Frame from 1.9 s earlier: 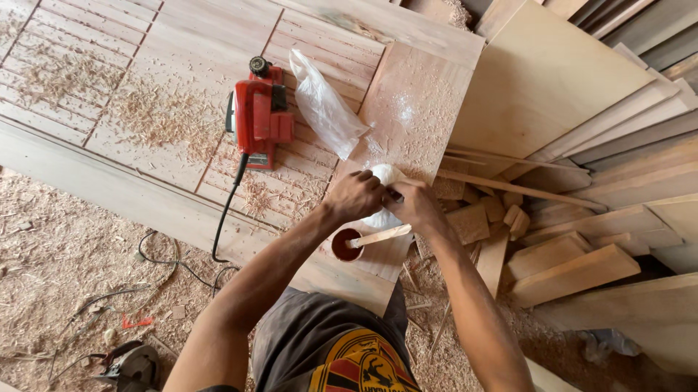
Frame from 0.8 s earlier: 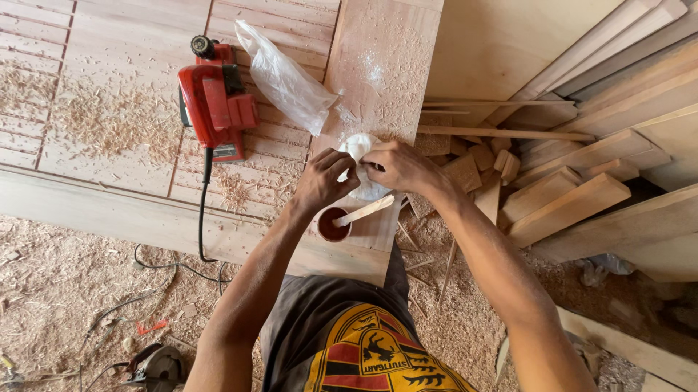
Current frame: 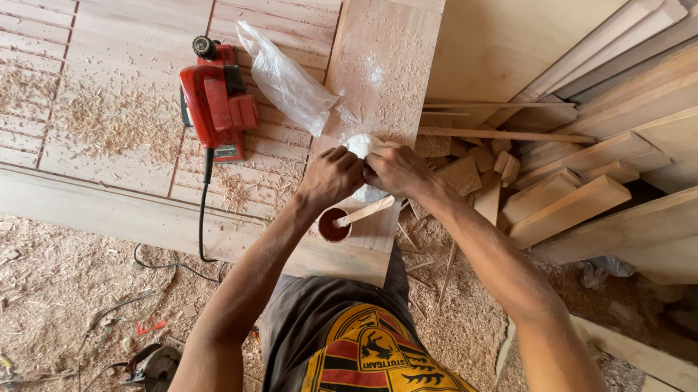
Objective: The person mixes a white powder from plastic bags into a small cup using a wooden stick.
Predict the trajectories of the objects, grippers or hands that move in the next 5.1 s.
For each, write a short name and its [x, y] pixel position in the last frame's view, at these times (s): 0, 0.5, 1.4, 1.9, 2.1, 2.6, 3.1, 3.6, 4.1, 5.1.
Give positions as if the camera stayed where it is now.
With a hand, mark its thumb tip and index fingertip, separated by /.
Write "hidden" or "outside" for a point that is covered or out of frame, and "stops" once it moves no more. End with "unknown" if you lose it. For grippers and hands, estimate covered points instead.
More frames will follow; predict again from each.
plastic bag of white powder: [365, 166] [363, 162] [361, 169] [362, 168] [362, 166] [362, 175] [365, 174] [375, 162] [366, 161] [380, 164]
left hand: [364, 171]/[356, 168] [356, 165]/[357, 164] [354, 169]/[354, 164] [352, 173]/[353, 170] [353, 174]/[353, 173] [348, 181]/[351, 182] [358, 170]/[350, 164] [336, 137]/[340, 143] [343, 135]/[345, 123] [392, 136]/[390, 127]
right hand: [360, 170]/[376, 169] [363, 165]/[371, 165] [364, 167]/[369, 167] [362, 171]/[367, 168] [361, 170]/[368, 170] [360, 178]/[359, 172] [376, 158]/[376, 155] [425, 143]/[419, 144] [381, 150]/[383, 145] [393, 150]/[402, 108]

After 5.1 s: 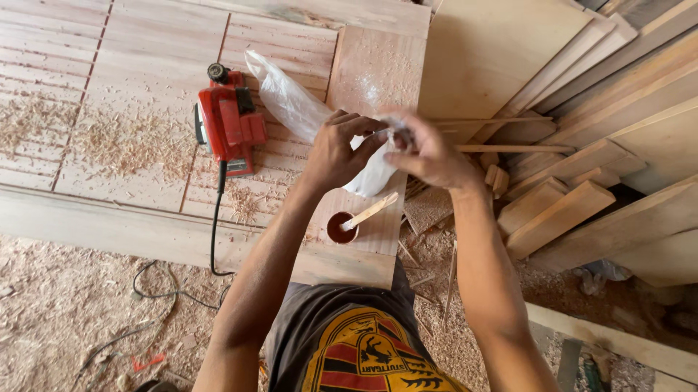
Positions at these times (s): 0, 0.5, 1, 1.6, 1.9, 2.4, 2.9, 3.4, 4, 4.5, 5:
plastic bag of white powder: [374, 163] [464, 154] [449, 328] [370, 293] [368, 279] [372, 281] [376, 280] [374, 279] [369, 283] [362, 284] [413, 258]
left hand: [385, 137]/[382, 130] [366, 157]/[371, 154] [413, 343]/[439, 260] [367, 312]/[399, 278] [372, 287]/[405, 288] [368, 273]/[413, 289] [365, 267]/[416, 280] [367, 269]/[416, 279] [364, 271]/[412, 281] [372, 286]/[410, 280] [360, 291]/[383, 242]
right hand: [386, 150]/[393, 113] [527, 154]/[526, 148] [519, 317]/[511, 311] [320, 196]/[333, 207] [330, 191]/[347, 198] [338, 198]/[353, 198] [340, 204]/[354, 203] [333, 205]/[349, 205] [327, 209]/[343, 209] [325, 208]/[342, 209] [487, 263]/[480, 263]

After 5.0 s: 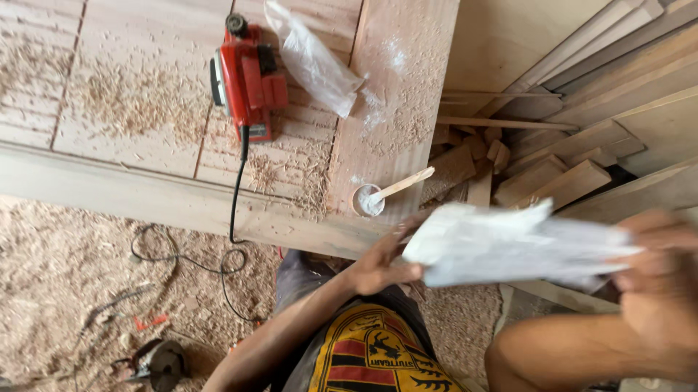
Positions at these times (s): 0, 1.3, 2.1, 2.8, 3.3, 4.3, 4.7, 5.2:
plastic bag of white powder: [502, 247] [406, 73] stops
flat wooden stirring stick: [401, 185] [403, 186] [404, 198] [401, 197] [408, 193] [409, 196] [400, 203] [406, 200]
left hand: [422, 275]/[432, 225] [383, 220]/[377, 176] [387, 219]/[378, 178] [391, 218]/[385, 177] stops
right hand: [599, 258]/[582, 256] [403, 188]/[397, 183] [402, 197]/[397, 194] [402, 194]/[399, 191] [407, 192]/[403, 189] [408, 196]/[401, 192] stops

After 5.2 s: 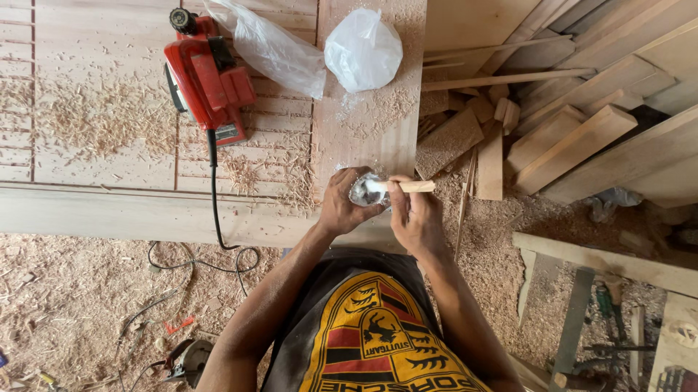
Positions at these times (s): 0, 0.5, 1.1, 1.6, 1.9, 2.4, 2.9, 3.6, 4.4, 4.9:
flat wooden stirring stick: [401, 186] [394, 193] [397, 198] [408, 189] [401, 192] [399, 201] [403, 198] [401, 196] [417, 213] [432, 206]
right hand: [392, 190]/[389, 186] [391, 192]/[389, 187] [393, 195]/[389, 191] [398, 193]/[394, 189] [397, 196]/[390, 191] [403, 199]/[388, 196] [399, 200]/[394, 196] [400, 199]/[393, 193] [412, 212]/[407, 212] [424, 208]/[418, 199]

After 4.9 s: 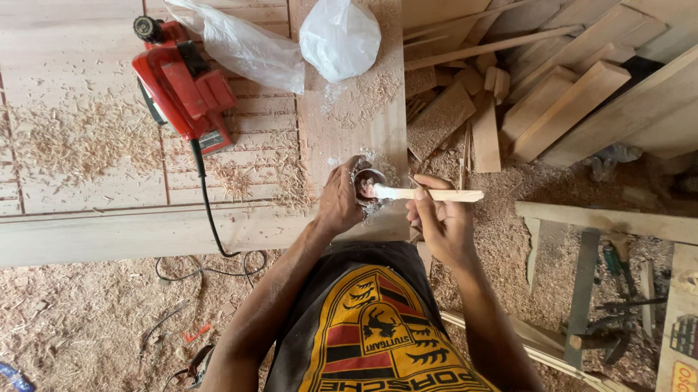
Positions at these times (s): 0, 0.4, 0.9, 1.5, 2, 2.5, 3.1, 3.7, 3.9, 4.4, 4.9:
small round mixing cup: [369, 186] [371, 189] [374, 191] [375, 193] [373, 189] [356, 187] [340, 189] [332, 194] [331, 192] [329, 194] [312, 193]
flat wooden stirring stick: [428, 195] [392, 239] [414, 208] [430, 210] [435, 208] [425, 178] [433, 169] [377, 194] [380, 195] [386, 200] [364, 168]
left hand: [372, 197]/[356, 155] [370, 195]/[357, 157] [376, 198]/[366, 160] [379, 203]/[364, 161] [382, 203]/[356, 158] [372, 198]/[355, 165] [360, 202]/[336, 164] [348, 202]/[333, 168] [346, 204]/[328, 169] [343, 203]/[318, 168] [330, 204]/[307, 171]
right hand: [419, 198]/[413, 190] [391, 243]/[394, 237] [409, 211]/[406, 201] [434, 201]/[418, 207] [449, 203]/[434, 204] [436, 168]/[414, 174] [450, 154]/[423, 165] [370, 187]/[363, 189] [382, 187]/[366, 195] [400, 189]/[381, 195] [369, 154]/[351, 166]

